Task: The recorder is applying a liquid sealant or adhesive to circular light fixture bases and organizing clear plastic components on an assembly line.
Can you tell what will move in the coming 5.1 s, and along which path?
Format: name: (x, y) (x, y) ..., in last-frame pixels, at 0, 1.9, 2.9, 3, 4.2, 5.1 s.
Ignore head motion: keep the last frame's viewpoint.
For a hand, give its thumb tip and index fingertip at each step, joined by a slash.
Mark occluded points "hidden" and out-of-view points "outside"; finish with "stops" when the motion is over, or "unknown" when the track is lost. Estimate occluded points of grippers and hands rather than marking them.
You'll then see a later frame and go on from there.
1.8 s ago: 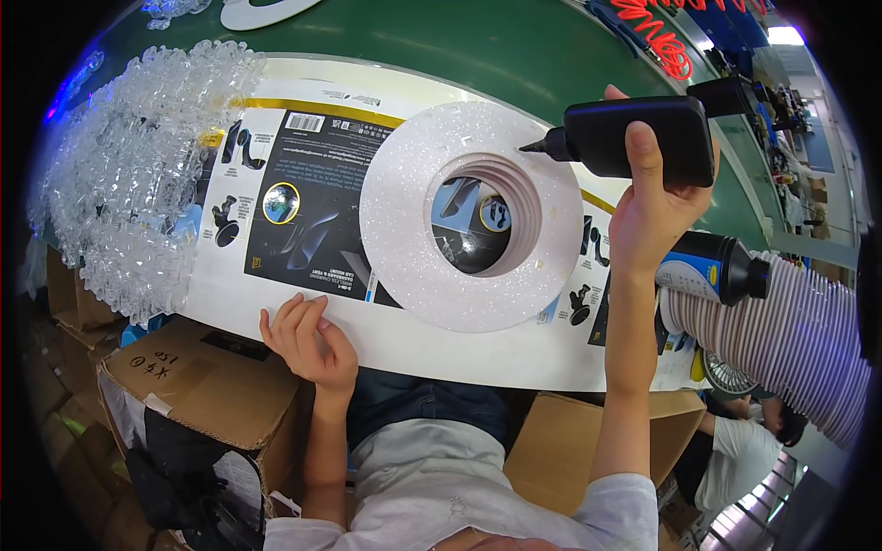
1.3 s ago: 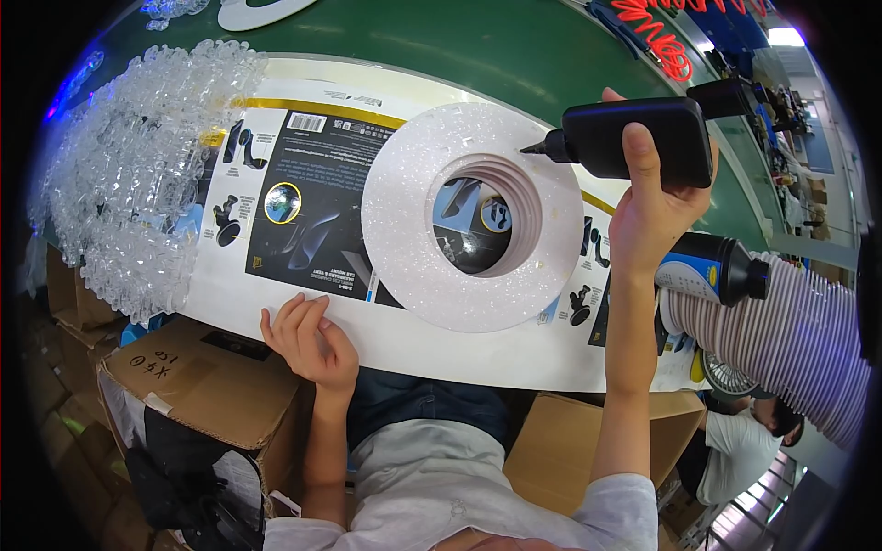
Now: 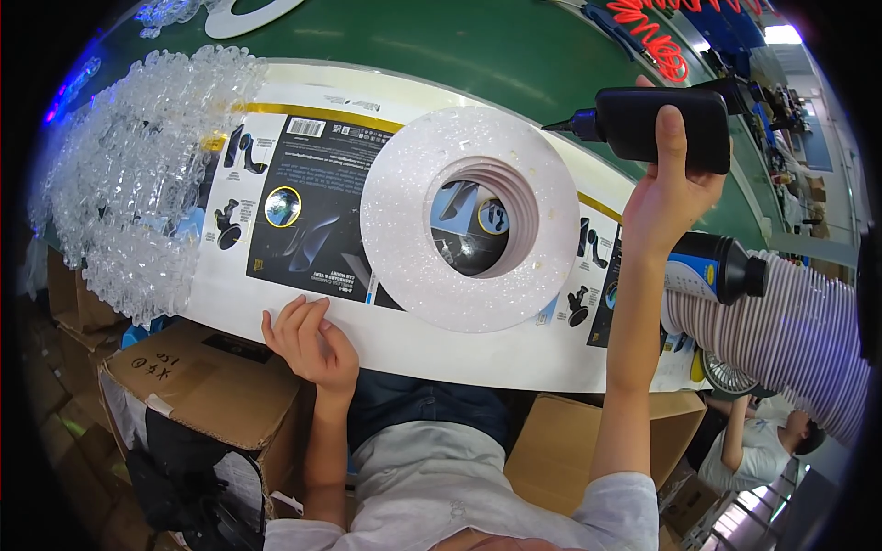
small black squeeze bottle with nozzle: (653, 129) (631, 120) (655, 133) (658, 136) (649, 146) (646, 144)
right hand: (664, 111)/(683, 106) (630, 101)/(656, 101) (666, 116)/(683, 113) (671, 118)/(686, 117) (648, 130)/(675, 123) (645, 128)/(674, 120)

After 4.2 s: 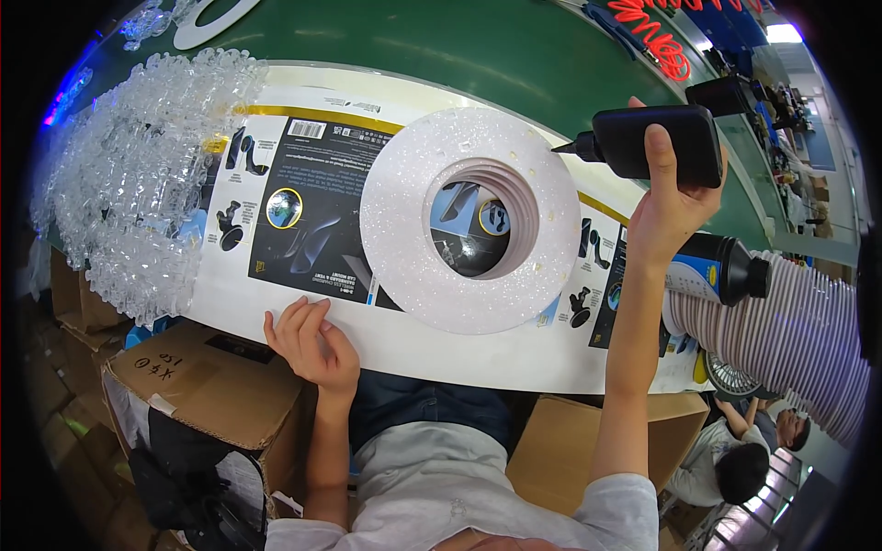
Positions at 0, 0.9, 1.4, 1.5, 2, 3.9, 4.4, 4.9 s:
small black squeeze bottle with nozzle: (649, 146) (646, 144) (657, 148) (659, 149) (649, 136) (573, 111) (584, 112) (588, 109)
right hand: (648, 129)/(676, 122) (645, 127)/(674, 119) (661, 132)/(687, 125) (664, 132)/(689, 127) (662, 116)/(682, 111) (559, 99)/(600, 84) (568, 100)/(613, 77) (580, 91)/(620, 78)

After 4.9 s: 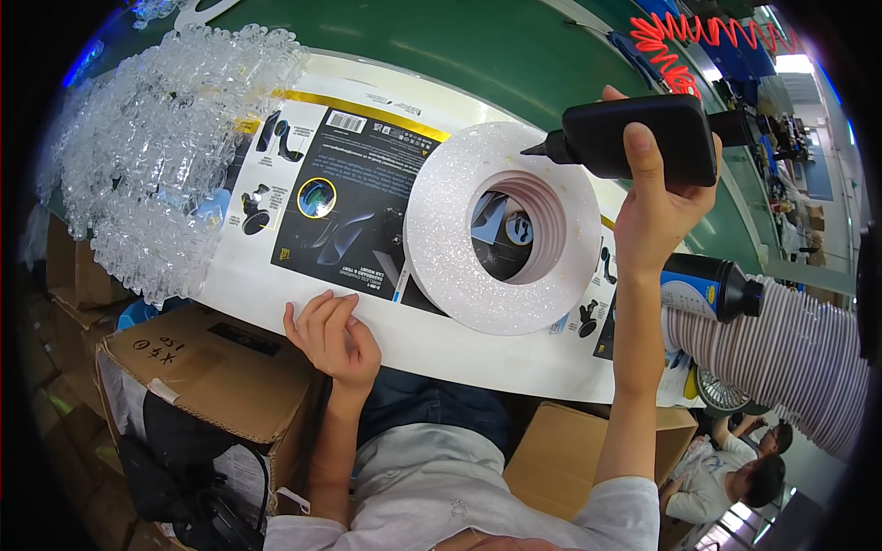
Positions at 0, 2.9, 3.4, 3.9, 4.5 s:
small black squeeze bottle with nozzle: (630, 141) (594, 97) (607, 98) (602, 96) (575, 97)
right hand: (627, 125)/(658, 116) (581, 87)/(610, 67) (599, 84)/(635, 66) (599, 78)/(631, 59) (563, 89)/(598, 63)

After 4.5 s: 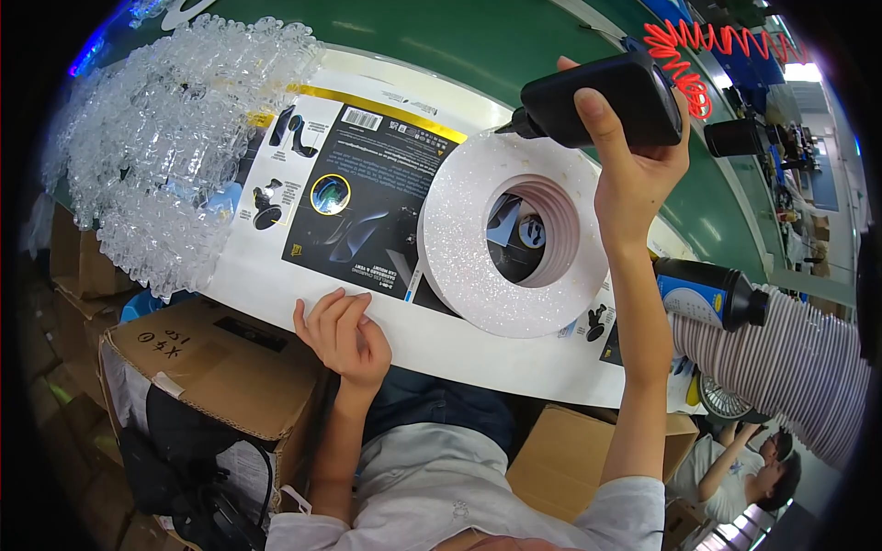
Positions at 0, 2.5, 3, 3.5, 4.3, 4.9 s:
small black squeeze bottle with nozzle: (594, 105) (616, 145) (608, 145) (602, 143) (618, 142) (666, 150)
right hand: (583, 96)/(617, 71) (604, 139)/(640, 112) (595, 138)/(629, 120) (582, 141)/(620, 113) (605, 130)/(636, 111) (691, 129)/(672, 119)

